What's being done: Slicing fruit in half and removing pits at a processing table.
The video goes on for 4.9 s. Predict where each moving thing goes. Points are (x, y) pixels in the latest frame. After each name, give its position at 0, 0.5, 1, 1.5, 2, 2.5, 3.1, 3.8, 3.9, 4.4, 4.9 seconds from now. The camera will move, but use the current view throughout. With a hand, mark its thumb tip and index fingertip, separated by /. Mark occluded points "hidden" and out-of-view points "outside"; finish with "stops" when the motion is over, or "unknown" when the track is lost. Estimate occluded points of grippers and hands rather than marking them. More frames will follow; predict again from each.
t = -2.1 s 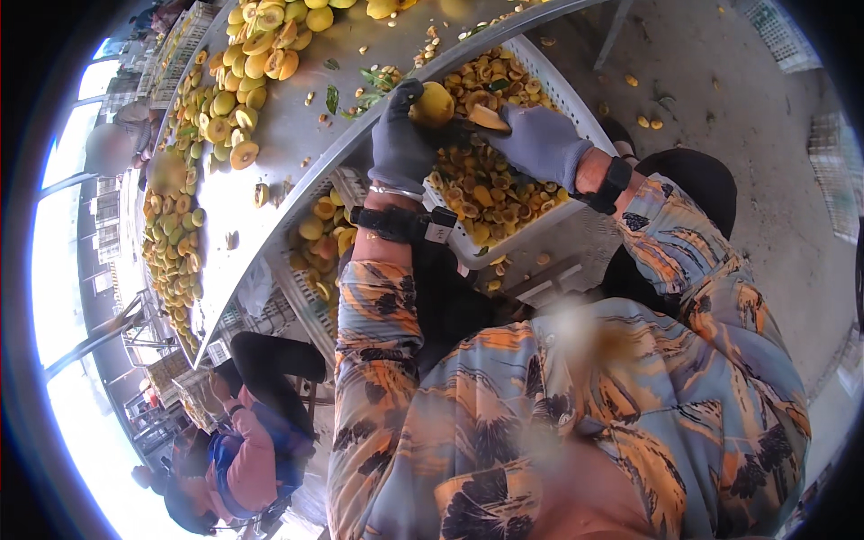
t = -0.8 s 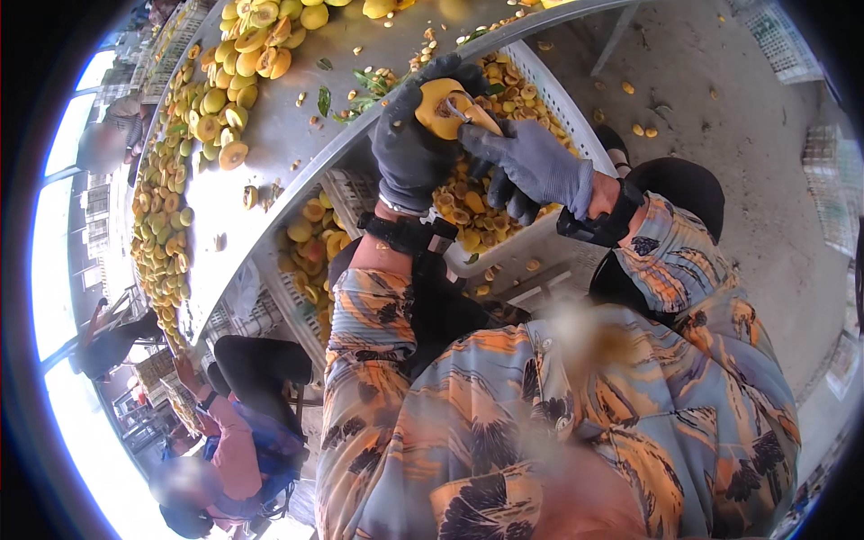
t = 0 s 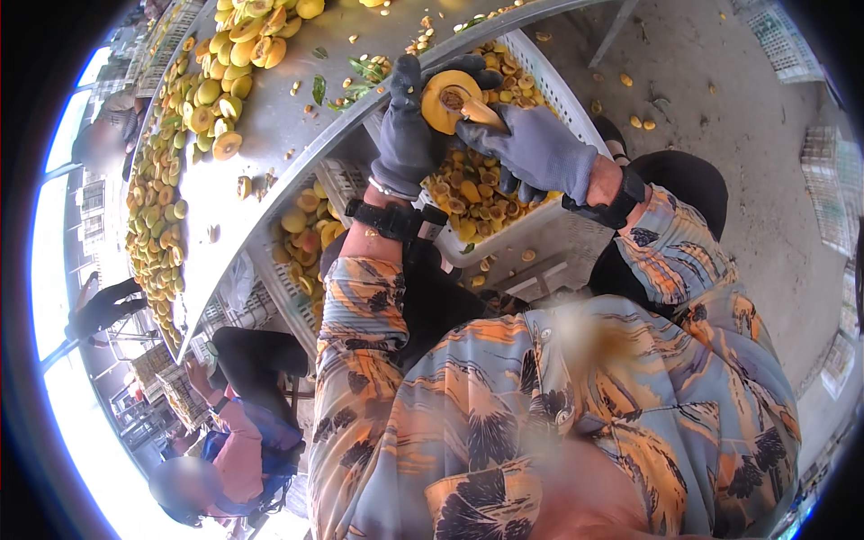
wooden-handled pitting knife: (479, 112) (485, 125) (482, 134) (470, 111) (464, 119) (480, 149) (470, 159) (484, 118) (452, 113) (464, 120) (480, 100)
left hand: (421, 72)/(478, 64) (484, 105)/(475, 65) (482, 115)/(479, 78) (443, 96)/(440, 65) (417, 73)/(471, 64) (431, 73)/(469, 73) (424, 74)/(457, 76) (272, 195)/(257, 175) (301, 115)/(290, 85) outside outside
right hand: (462, 134)/(481, 140) (468, 144)/(487, 135) (464, 156)/(487, 145) (454, 125)/(468, 163) (446, 127)/(459, 176) (463, 131)/(466, 195) (454, 146)/(447, 207) (488, 135)/(505, 130) (456, 131)/(472, 128) (480, 140)/(477, 141) (482, 117)/(483, 131)

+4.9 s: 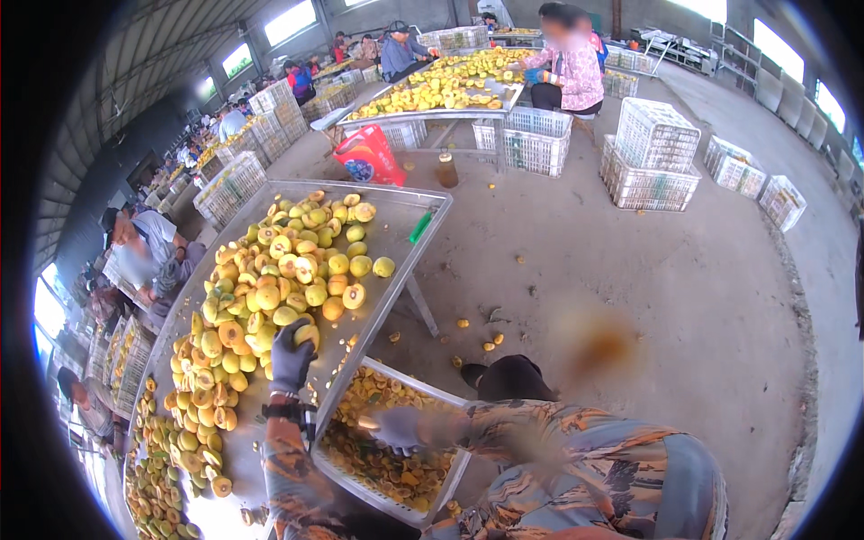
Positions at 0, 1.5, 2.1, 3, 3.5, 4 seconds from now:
wooden-handled pitting knife: (367, 423) (358, 447) (348, 444) (347, 459) (346, 465) (358, 462)
yellow peach half: (308, 337) (310, 455) (300, 468) (321, 463) (325, 460) (306, 461)
left hand: (308, 343)/(302, 320) (351, 434)/(322, 422) (316, 441)/(308, 422) (311, 436)/(325, 426) (320, 429)/(333, 424) (304, 434)/(307, 425)
right hand: (374, 432)/(382, 439) (352, 461)/(363, 460) (346, 459)/(360, 465) (347, 475)/(368, 489) (346, 473)/(359, 497) (357, 476)/(378, 480)

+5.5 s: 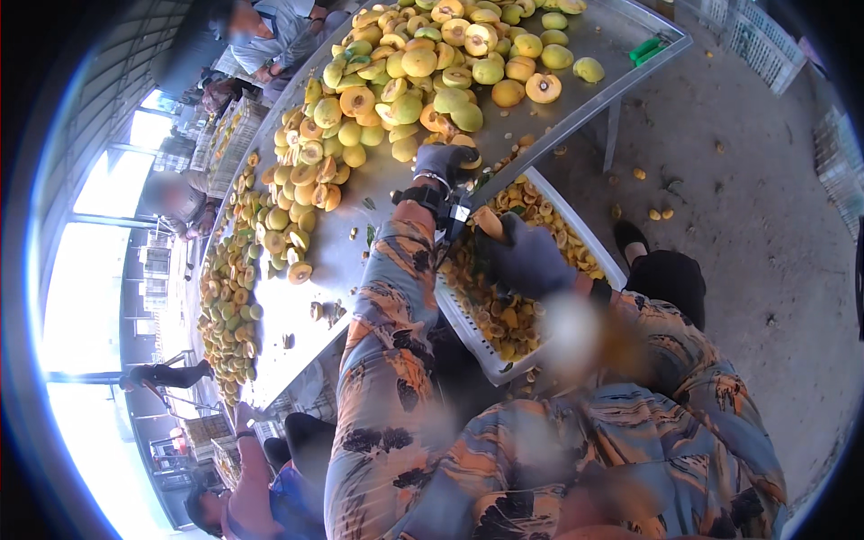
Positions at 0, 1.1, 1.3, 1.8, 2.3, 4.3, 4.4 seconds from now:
wooden-handled pitting knife: (487, 221) (454, 271) (468, 279) (463, 274) (447, 280) (478, 231) (491, 211)
yellow peach half: (464, 150) (428, 266) (434, 259) (427, 254) (436, 242) hidden hidden
left hand: (472, 146)/(466, 150) (445, 265)/(417, 236) (466, 261)/(431, 229) (457, 254)/(416, 232) (415, 221)/(402, 204) (366, 249)/(363, 230) (404, 187)/(402, 172)
right hand: (481, 239)/(497, 240) (447, 295)/(452, 285) (449, 297)/(453, 289) (452, 296)/(459, 290) (433, 303)/(441, 316) (476, 251)/(488, 254) (484, 230)/(497, 228)

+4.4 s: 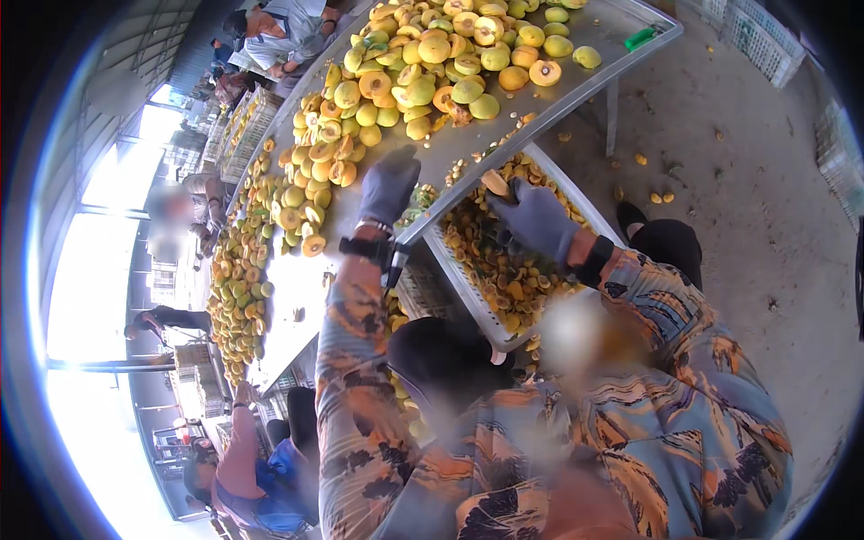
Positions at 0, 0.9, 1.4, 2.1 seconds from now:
wooden-handled pitting knife: (495, 184) (516, 170) (538, 148) (571, 114)
brownish-orange peach scrap: (459, 115) (492, 134) (462, 175) (543, 276)
left hand: (415, 164)/(413, 151) (488, 125)/(481, 124) (426, 153)/(430, 135) (436, 212)/(442, 203)
right hand: (489, 200)/(502, 201) (509, 182)/(522, 187) (523, 158)/(528, 161) (551, 125)/(552, 132)

